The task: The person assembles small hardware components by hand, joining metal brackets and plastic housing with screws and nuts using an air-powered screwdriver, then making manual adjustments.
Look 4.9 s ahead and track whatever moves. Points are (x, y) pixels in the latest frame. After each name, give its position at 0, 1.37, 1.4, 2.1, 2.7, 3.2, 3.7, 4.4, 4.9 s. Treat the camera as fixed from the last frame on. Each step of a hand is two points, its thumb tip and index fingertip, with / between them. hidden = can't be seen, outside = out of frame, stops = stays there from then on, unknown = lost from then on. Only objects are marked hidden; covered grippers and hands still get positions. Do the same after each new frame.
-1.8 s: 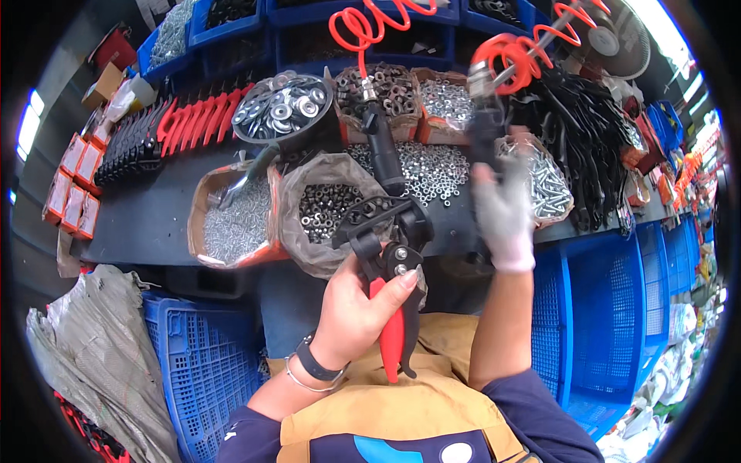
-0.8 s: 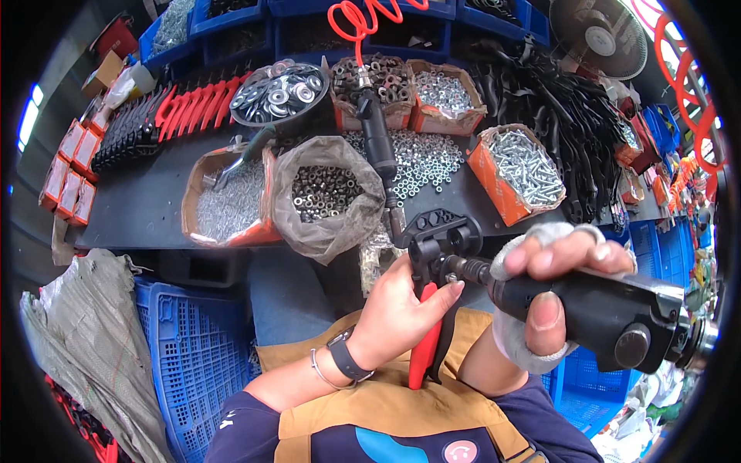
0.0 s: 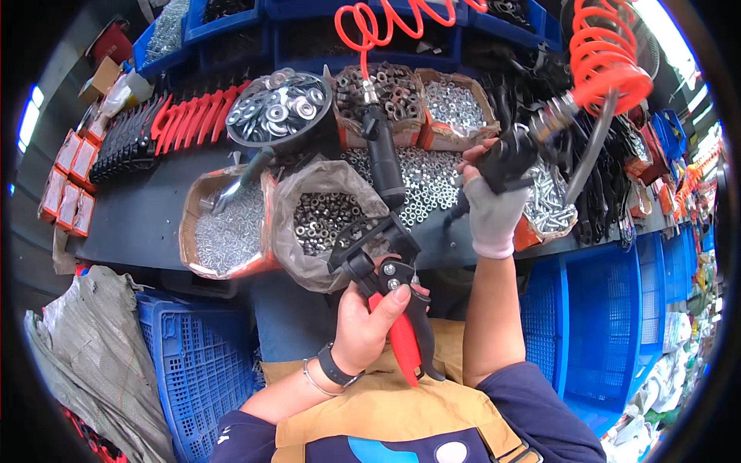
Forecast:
red and black plier-style tool: (391, 289) (388, 294) (385, 291) (344, 280) (360, 306) (362, 271) (424, 286) (408, 289) (339, 280)
black air screwdriver with short bit: (504, 162) (436, 193) (436, 193) (436, 193) (436, 193) (478, 162) (573, 384) (596, 360) (475, 180)
black air screwdriver with long socket: (383, 156) (529, 405) (541, 396) (376, 156) stops
left hand: (402, 289)/(401, 265) (405, 298)/(392, 272) (406, 296)/(393, 270) (308, 281)/(363, 253) (322, 308)/(381, 273) (380, 285)/(390, 257) (439, 314)/(425, 271) (425, 310)/(410, 278) (352, 298)/(351, 262)
right hand: (468, 169)/(481, 146) (534, 410)/(650, 216) (537, 404)/(650, 211) (371, 249)/(368, 255) (392, 308)/(394, 288) (472, 189)/(509, 149) (538, 426)/(642, 319) (593, 373)/(656, 289) (434, 181)/(458, 147)

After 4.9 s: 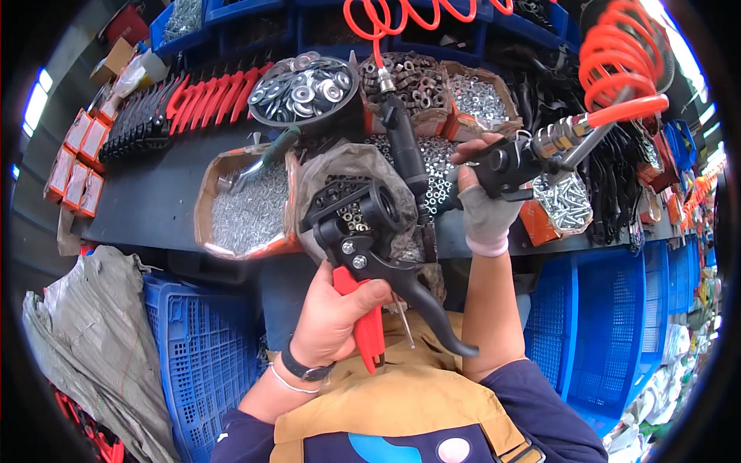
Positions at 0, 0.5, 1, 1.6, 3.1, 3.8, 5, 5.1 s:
red and black plier-style tool: (365, 264) (345, 263) (367, 260) (393, 282) (209, 166) (189, 102) (172, 107) (172, 107)
black air screwdriver with short bit: (500, 170) (455, 117) (481, 156) stops
black air screwdriver with long socket: (402, 145) (402, 145) (599, 284) (564, 405) (412, 137) stops
left hand: (378, 282)/(376, 247) (366, 266)/(361, 238) (395, 280)/(371, 242) (425, 298)/(408, 263) (211, 180)/(224, 155) (205, 96)/(215, 93) unknown
right hand: (460, 170)/(484, 138) (438, 137)/(465, 110) (642, 295)/(649, 122) (553, 438)/(670, 296) (485, 293)/(479, 281) (396, 284)/(405, 284) (533, 151)/(528, 165) (544, 106)/(546, 110)

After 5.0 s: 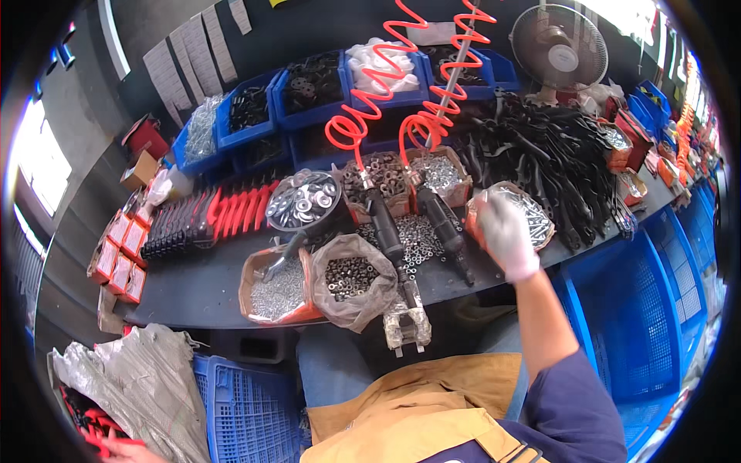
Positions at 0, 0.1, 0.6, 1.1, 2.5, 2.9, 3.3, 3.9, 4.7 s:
red-handled tool body with black housing: (116, 443) (120, 378) (269, 262) (265, 272) stops
black curved lever handle: hidden hidden (492, 149) (285, 291) (366, 304) (341, 271) (340, 269) (408, 283) (387, 299)
silver bolt: hidden hidden hidden hidden hidden (349, 264) (376, 260) (424, 252) hidden
right hand: (477, 201)/(479, 213) (490, 158)/(495, 160) (490, 163)/(503, 162) (355, 276)/(362, 274) (340, 272)/(341, 259) (348, 267)/(346, 251) (349, 274)/(341, 250) (393, 257)/(392, 244) (385, 254)/(378, 257)

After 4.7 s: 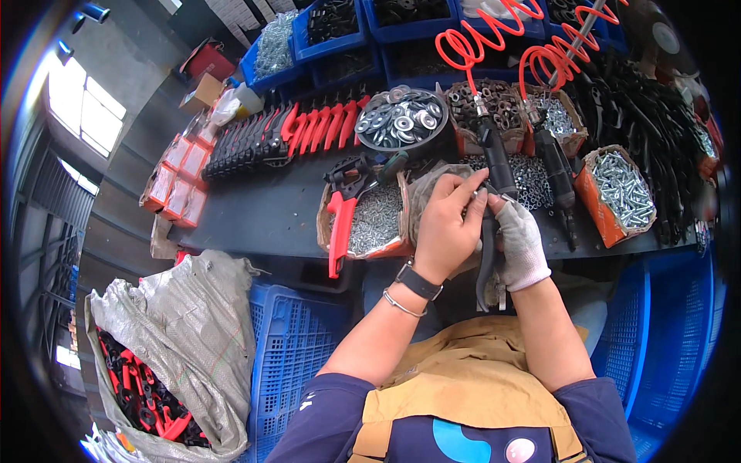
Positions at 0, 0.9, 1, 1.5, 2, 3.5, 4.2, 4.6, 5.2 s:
red-handled tool body with black housing: (344, 206) (344, 206) (335, 193) (465, 246) (538, 267) (568, 277) (546, 298) (535, 314) (548, 322)
black curved lever handle: (487, 249) (512, 247) (504, 254) (526, 291) (557, 299) (581, 325) (546, 357) (540, 370) (541, 371)
silver bolt: hidden hidden hidden (536, 246) (599, 258) hidden (559, 293) (550, 313) hidden
silver bolt: hidden hidden hidden hidden hidden hidden (578, 279) (557, 299) hidden
left hand: (482, 196)/(485, 176) (406, 178)/(378, 167) (360, 196)/(323, 188) (480, 253)/(478, 229) (551, 276)/(539, 249) (578, 283)/(573, 266) (527, 283)/(559, 274) (519, 299)/(553, 292) (538, 297)/(556, 282)
right hand: (494, 196)/(483, 197) (512, 194)/(503, 202) (504, 203)/(498, 208) (515, 253)/(511, 245) (587, 248)/(586, 242) (613, 266)/(607, 264) (588, 292)/(597, 277) (580, 311)/(593, 285) (576, 311)/(572, 286)

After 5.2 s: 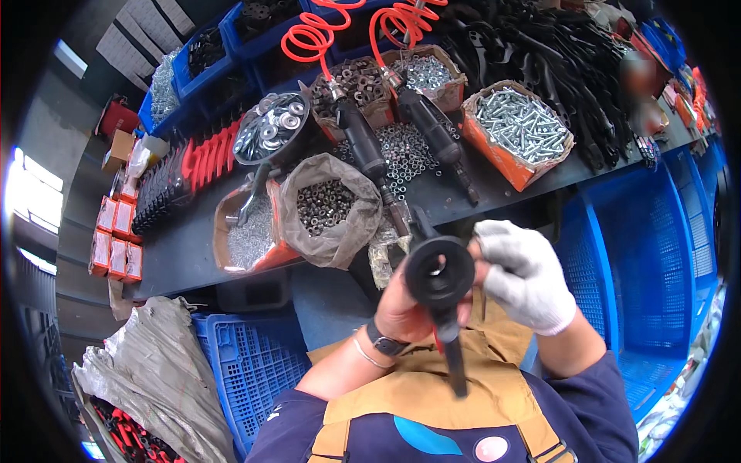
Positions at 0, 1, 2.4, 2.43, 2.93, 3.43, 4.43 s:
red-handled tool body with black housing: (440, 295) (408, 250) (392, 257) (390, 255) (384, 256) (374, 256) (366, 257)
black curved lever handle: (452, 350) (425, 297) (433, 286) (431, 284) (425, 283) (421, 290) (415, 291)
black air screwdriver with short bit: (430, 127) (557, 208) (480, 110) (477, 110) (425, 99) (437, 114) (437, 114)
silver bolt: hidden (424, 249) (398, 252) (396, 252) (391, 253) (379, 254) (373, 254)
silver bolt: hidden (425, 235) (392, 239) (390, 240) (383, 242) (372, 243) (364, 243)
left hand: (417, 272)/(448, 247) (425, 258)/(405, 231) (401, 254)/(397, 230) (402, 256)/(399, 230) (394, 257)/(393, 228) (379, 256)/(390, 227) (370, 257)/(387, 225)
right hand: (472, 277)/(458, 249) (585, 234)/(577, 69) (448, 122)/(462, 90) (445, 121)/(458, 90) (437, 122)/(438, 90) (450, 179)/(451, 173) (446, 162)/(451, 162)

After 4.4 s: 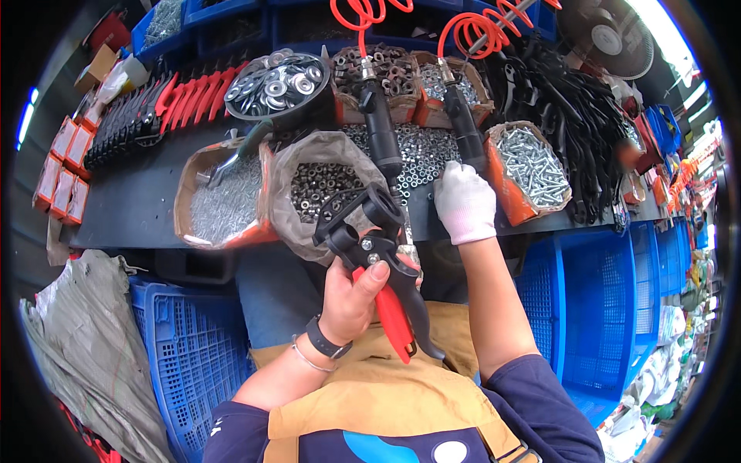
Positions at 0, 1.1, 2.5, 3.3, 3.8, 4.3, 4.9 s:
red-handled tool body with black housing: (366, 260) (370, 259) (336, 256) (351, 249) (400, 252) (398, 256) (353, 243)
black curved lever handle: (415, 307) (391, 310) (318, 327) (385, 310) (420, 317) (418, 310) (420, 291)
black air screwdriver with short bit: (463, 127) (463, 127) (463, 127) (503, 104) (572, 306) (610, 299) (497, 132)
black air screwdriver with long socket: (380, 130) (576, 316) (371, 129) stops
silver bolt: (374, 258) (391, 257) (357, 261) (363, 238) (390, 245) (416, 253) (357, 238)
silver bolt: (367, 244) (392, 242) (352, 240) (363, 220) (426, 237) (417, 237) (347, 224)
left hand: (379, 262)/(391, 229) (391, 270)/(374, 238) (311, 254)/(381, 254) (381, 269)/(377, 234) (427, 280)/(407, 238) (426, 279)/(408, 247) (377, 258)/(385, 232)
right hand: (449, 177)/(453, 178) (561, 373)/(677, 198) (372, 274)/(360, 249) (482, 128)/(515, 88) (554, 331)/(644, 227) (596, 303)/(655, 212) (461, 140)/(474, 117)

